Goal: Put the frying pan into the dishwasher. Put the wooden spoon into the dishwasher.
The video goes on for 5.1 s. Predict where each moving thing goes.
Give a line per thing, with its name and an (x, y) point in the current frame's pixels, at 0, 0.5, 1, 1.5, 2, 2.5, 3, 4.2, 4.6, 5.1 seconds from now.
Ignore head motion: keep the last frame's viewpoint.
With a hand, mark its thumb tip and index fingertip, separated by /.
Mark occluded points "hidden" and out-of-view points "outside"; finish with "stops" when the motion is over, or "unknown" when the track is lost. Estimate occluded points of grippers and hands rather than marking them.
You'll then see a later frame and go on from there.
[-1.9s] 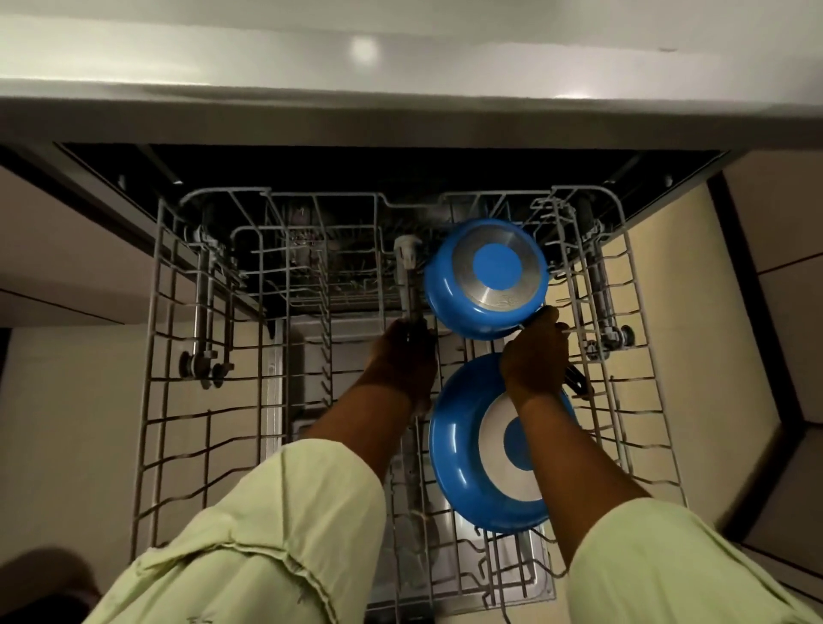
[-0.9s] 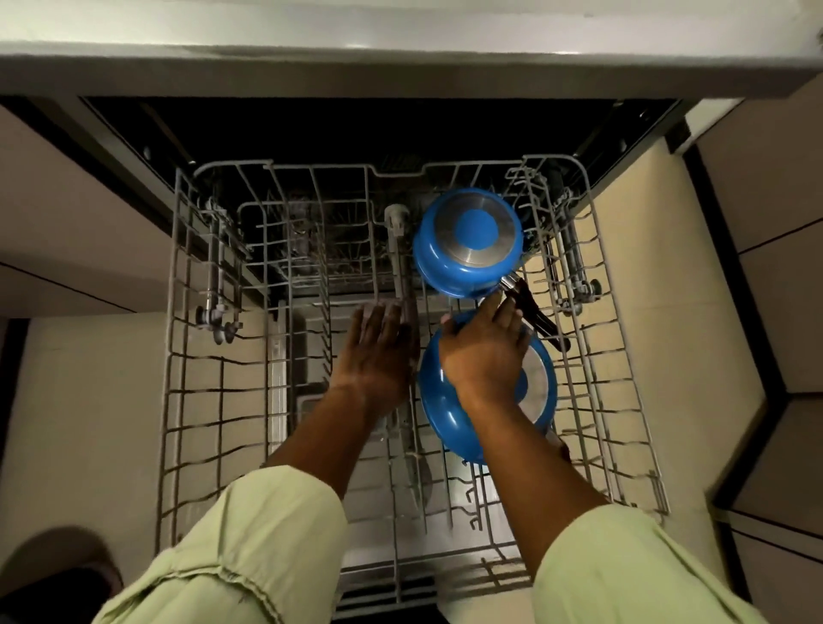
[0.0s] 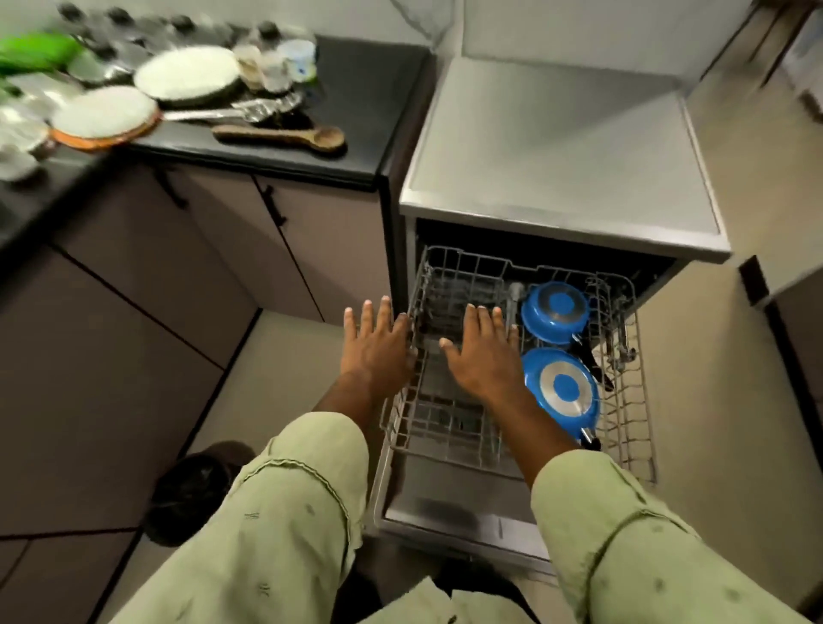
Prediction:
wooden spoon: (283, 135) (283, 135) (283, 135) (283, 135) (283, 135) (280, 134) (283, 145) (314, 213) (311, 278) (323, 415)
left hand: (414, 343)/(403, 304) (212, 286)/(198, 233) (119, 268)/(105, 219) (139, 195)/(130, 154) (166, 159)/(162, 125) (184, 150)/(206, 125) (183, 147)/(207, 125) (223, 222)/(233, 194) (219, 306)/(228, 269) (219, 455)/(234, 408)
right hand: (443, 335)/(474, 301) (226, 264)/(275, 222) (153, 240)/(198, 199) (184, 169)/(224, 147) (232, 140)/(241, 156) (260, 111)/(259, 134) (262, 125)/(266, 137) (287, 208)/(288, 206) (286, 278)/(284, 274) (290, 425)/(294, 419)

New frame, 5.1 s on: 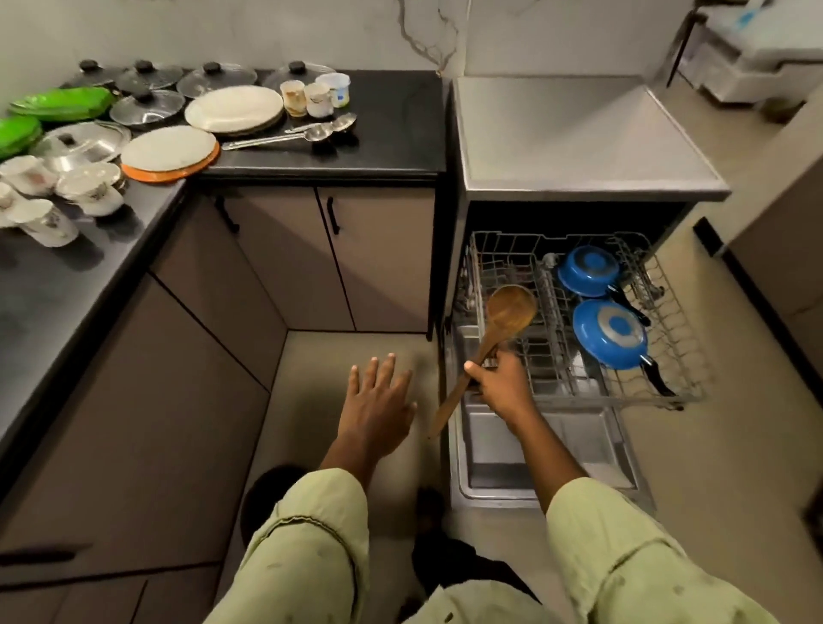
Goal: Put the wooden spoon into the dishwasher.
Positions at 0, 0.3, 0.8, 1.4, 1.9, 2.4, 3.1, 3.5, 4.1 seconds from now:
wooden spoon: (482, 356) (575, 413) (779, 439) outside (769, 313) (709, 337) (707, 336) (684, 345) (685, 346)
left hand: (414, 400)/(410, 362) (496, 445)/(495, 400) (663, 472)/(650, 426) (669, 413)/(661, 375) (645, 423)/(632, 383) (656, 432)/(631, 384) stops
right hand: (469, 363)/(472, 357) (563, 418)/(565, 412) (766, 441)/(772, 440) (805, 362)/(809, 365) (749, 316)/(750, 317) (699, 337)/(702, 338) (690, 336)/(698, 339) (679, 350)/(688, 344) (676, 383)/(675, 375)

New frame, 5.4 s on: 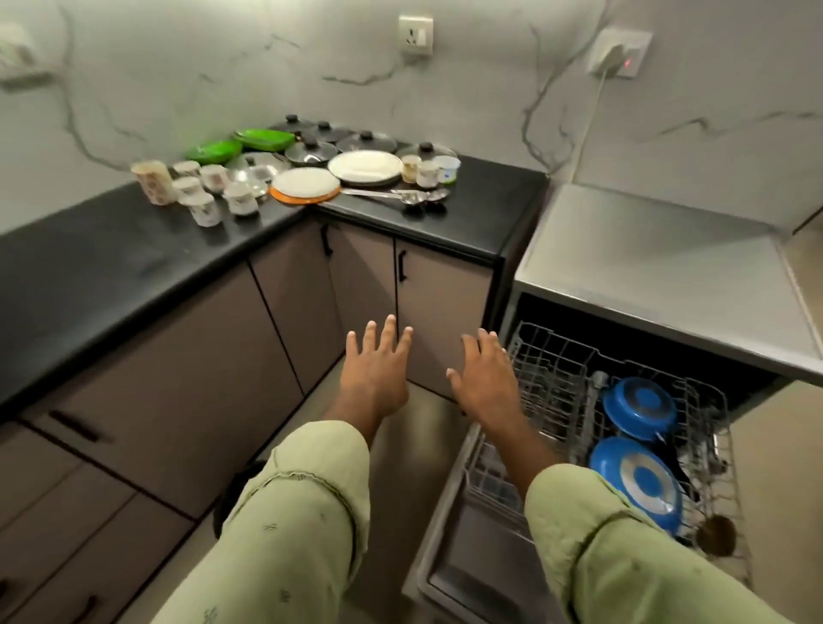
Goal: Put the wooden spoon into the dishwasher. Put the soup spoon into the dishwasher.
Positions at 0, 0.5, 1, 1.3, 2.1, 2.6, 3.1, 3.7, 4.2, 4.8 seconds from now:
long steel ladle: (383, 194) (383, 194) (383, 194) (383, 194) (383, 194) (382, 196) (389, 196) (398, 220) (416, 254) (415, 338)
left hand: (398, 372)/(407, 320) (314, 308)/(320, 261) (301, 253)/(307, 217) (325, 228)/(332, 196) (339, 213)/(360, 200) (340, 211)/(363, 201) (340, 210)/(361, 200) (364, 210)/(375, 197) (388, 249)/(396, 230) (375, 319)/(385, 289)
right hand: (448, 368)/(466, 332) (372, 294)/(391, 261) (345, 237)/(360, 215) (361, 216)/(377, 198) (366, 187)/(381, 189) (382, 192)/(379, 198) (388, 190)/(397, 196) (401, 211)/(399, 213) (420, 243)/(417, 246) (425, 325)/(422, 329)

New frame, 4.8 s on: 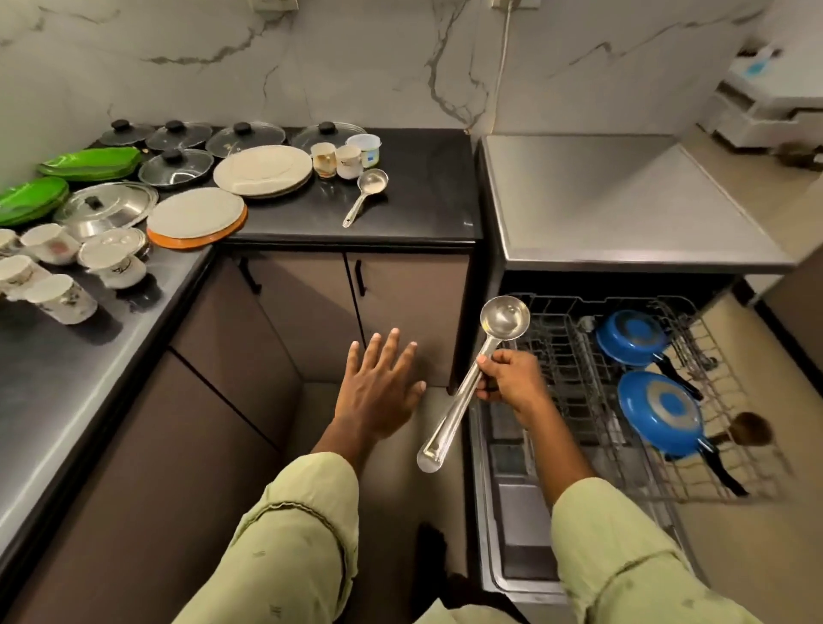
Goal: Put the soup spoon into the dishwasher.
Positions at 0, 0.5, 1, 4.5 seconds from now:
long steel ladle: (472, 381) (600, 514) outside (744, 332)
left hand: (423, 380)/(413, 336) (543, 500)/(528, 443) (756, 542)/(726, 485) unknown
right hand: (479, 361)/(477, 368) (611, 497)/(617, 503) outside (733, 333)/(740, 327)

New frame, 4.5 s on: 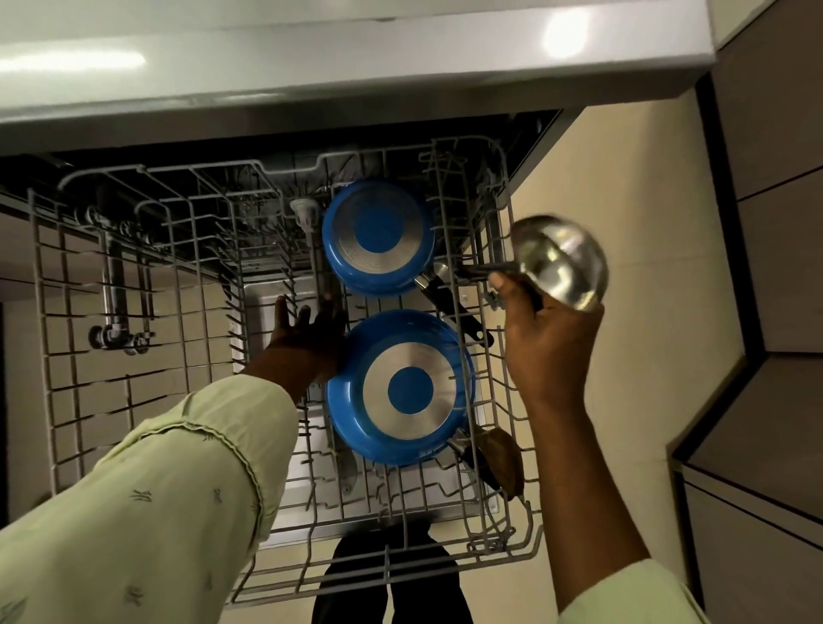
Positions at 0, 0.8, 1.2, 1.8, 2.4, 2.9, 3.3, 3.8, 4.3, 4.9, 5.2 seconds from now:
long steel ladle: (527, 266) (475, 269) (468, 269) stops
right hand: (501, 272)/(514, 261) (472, 304)/(489, 284) (415, 369)/(437, 341) (83, 548)/(151, 419) unknown

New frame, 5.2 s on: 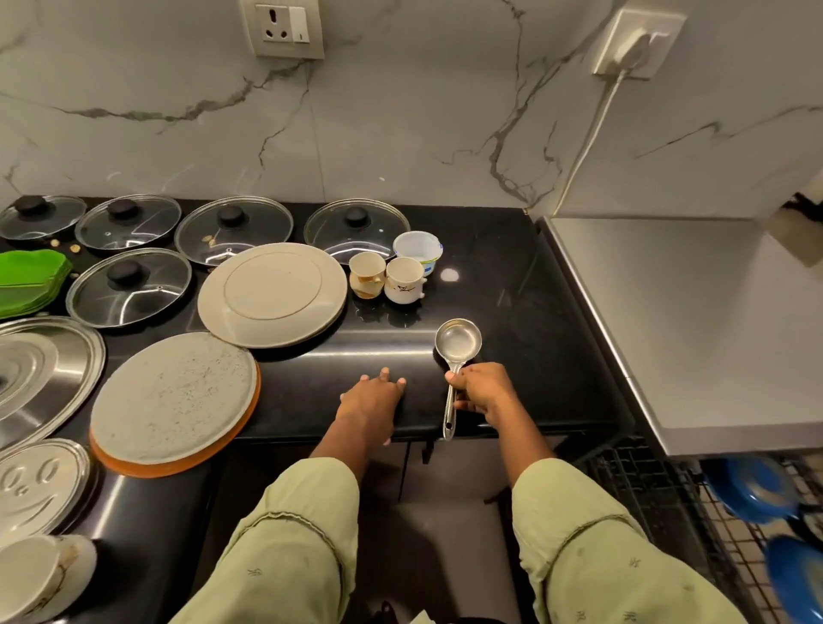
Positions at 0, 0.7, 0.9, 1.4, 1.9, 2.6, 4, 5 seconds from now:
short steel soup spoon: (454, 372) (600, 475) (644, 543) outside outside outside outside outside
left hand: (379, 436)/(400, 374) (547, 526)/(541, 446) (600, 618)/(590, 523) outside outside outside (746, 595)/(726, 549) (759, 600)/(741, 550)
right hand: (445, 379)/(452, 383) (589, 492)/(596, 488) (631, 559)/(645, 558) outside outside outside outside outside

